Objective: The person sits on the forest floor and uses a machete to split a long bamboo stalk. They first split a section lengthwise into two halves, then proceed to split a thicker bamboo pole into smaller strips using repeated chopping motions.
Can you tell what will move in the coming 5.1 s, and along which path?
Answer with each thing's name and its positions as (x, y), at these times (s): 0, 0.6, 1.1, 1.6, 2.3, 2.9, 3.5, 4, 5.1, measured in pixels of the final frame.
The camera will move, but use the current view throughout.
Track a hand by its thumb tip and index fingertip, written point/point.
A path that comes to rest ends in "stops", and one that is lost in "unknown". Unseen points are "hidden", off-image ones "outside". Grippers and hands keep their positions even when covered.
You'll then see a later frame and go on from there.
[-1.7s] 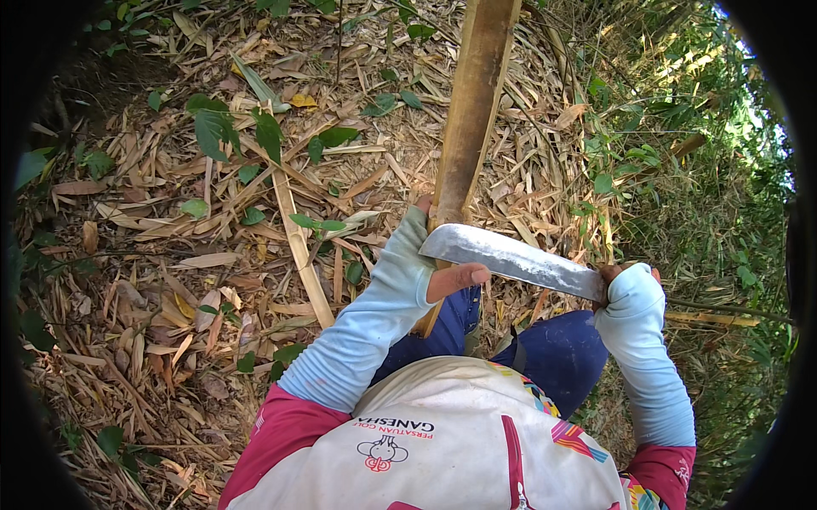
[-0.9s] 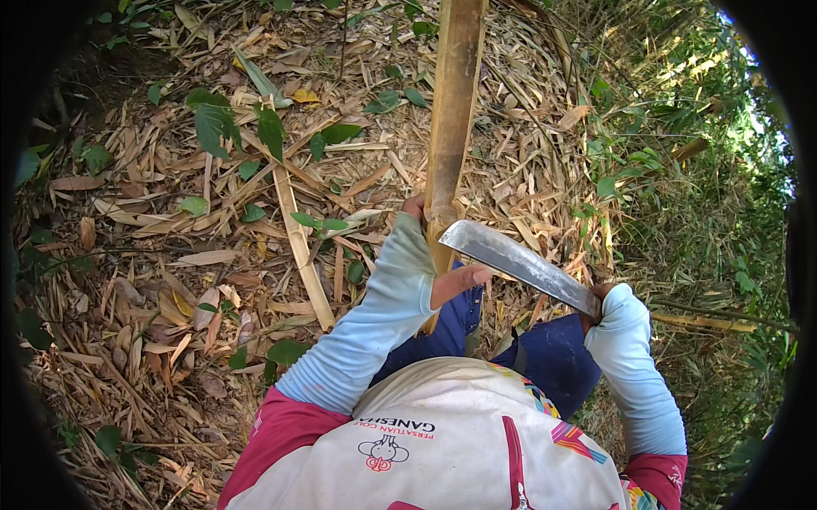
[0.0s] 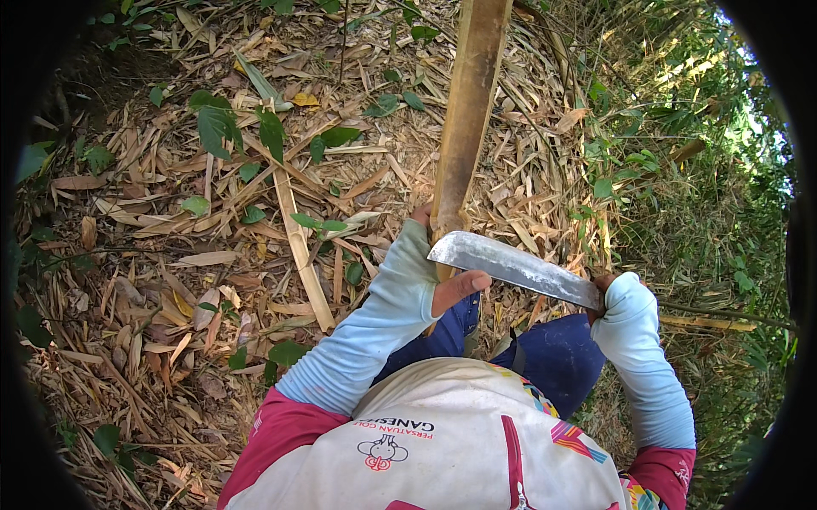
steel machete: (529, 273) (541, 264) (546, 254) (549, 271) (553, 273) (537, 274) (543, 281) (561, 278) (559, 286)
long split bamboo piece: (466, 125) (487, 118) (458, 117) (487, 119) (503, 100) (466, 100) (493, 117) (533, 141) (535, 137)
left hand: (492, 282)/(446, 211) (499, 269)/(466, 216) (490, 275)/(443, 204) (504, 285)/(457, 213) (497, 280)/(467, 220) (484, 279)/(447, 209) (497, 300)/(462, 202) (510, 302)/(486, 220) (512, 312)/(486, 224)
right hand: (596, 306)/(599, 291) (615, 295)/(612, 279) (614, 296)/(615, 277) (629, 302)/(625, 289) (619, 306)/(619, 291) (609, 307)/(608, 292) (619, 316)/(619, 297) (641, 306)/(640, 291) (637, 312)/(637, 301)

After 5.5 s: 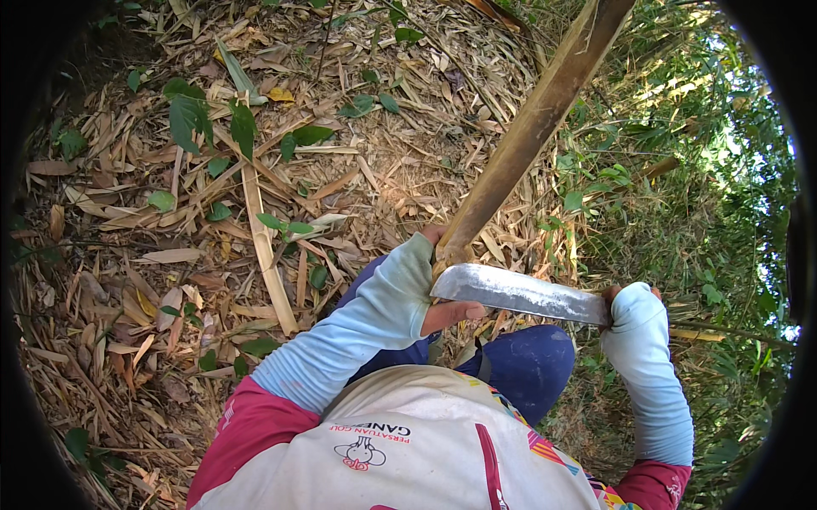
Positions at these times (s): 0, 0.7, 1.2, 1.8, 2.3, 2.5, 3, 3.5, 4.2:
steel machete: (530, 296) (533, 293) (491, 301) (428, 296) (415, 302) (414, 300) (398, 311) (397, 311) (403, 293)
long split bamboo piece: (517, 148) (476, 133) (495, 141) (503, 145) (516, 147) (514, 148) (542, 158) (546, 157) (526, 149)
left hand: (482, 318)/(458, 238) (462, 303)/(429, 214) (459, 344)/(439, 224) (457, 349)/(442, 241) (461, 318)/(456, 246) (459, 304)/(457, 245) (451, 264)/(462, 256) (436, 249)/(466, 251) (424, 257)/(453, 244)
right hand: (608, 318)/(608, 309) (597, 323)/(598, 309) (573, 319)/(570, 302) (533, 297)/(534, 283) (523, 297)/(525, 285) (518, 292)/(521, 280) (505, 304)/(503, 288) (502, 301)/(505, 287) (506, 299)/(508, 283)

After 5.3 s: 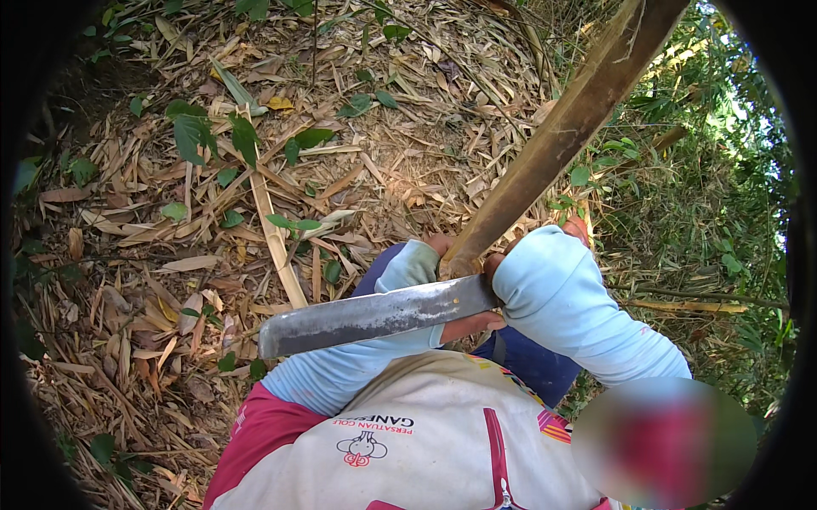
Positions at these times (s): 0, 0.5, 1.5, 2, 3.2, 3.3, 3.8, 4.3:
steel machete: (402, 310) (404, 316) (420, 295) (391, 308) (349, 297) (347, 307) (351, 322) (357, 329)
long split bamboo piece: (551, 148) (551, 151) (519, 162) (480, 168) (424, 157) (420, 161) (431, 170) (446, 175)
left hand: (476, 278)/(496, 249) (449, 243)/(486, 248) (494, 272)/(488, 237) (455, 273)/(455, 237) (439, 291)/(435, 244) (429, 290)/(431, 245) (454, 328)/(430, 238) (457, 329)/(433, 239)
right hand: (501, 290)/(496, 274) (502, 294)/(494, 273) (500, 280)/(504, 261) (485, 302)/(499, 276) (448, 301)/(460, 265) (447, 307)/(461, 270) (445, 318)/(459, 281) (450, 324)/(460, 286)

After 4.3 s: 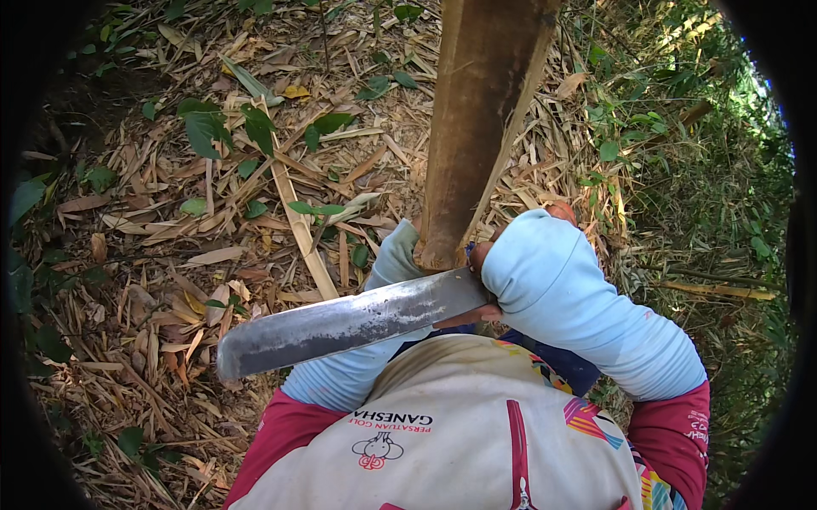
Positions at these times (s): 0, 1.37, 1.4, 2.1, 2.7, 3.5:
steel machete: (380, 315) (401, 298) (401, 298) (391, 326) (400, 320) (410, 272)
long split bamboo piece: (467, 150) (469, 147) (470, 147) (464, 163) (506, 168) (477, 123)
left hand: (484, 313)/(457, 218) (484, 320)/(460, 220) (484, 320)/(460, 220) (493, 337)/(457, 225) (510, 344)/(477, 235) (416, 208)/(452, 205)
right hand: (477, 307)/(487, 268) (502, 298)/(507, 271) (502, 296)/(508, 268) (506, 292)/(506, 279) (510, 299)/(512, 282) (524, 285)/(524, 261)

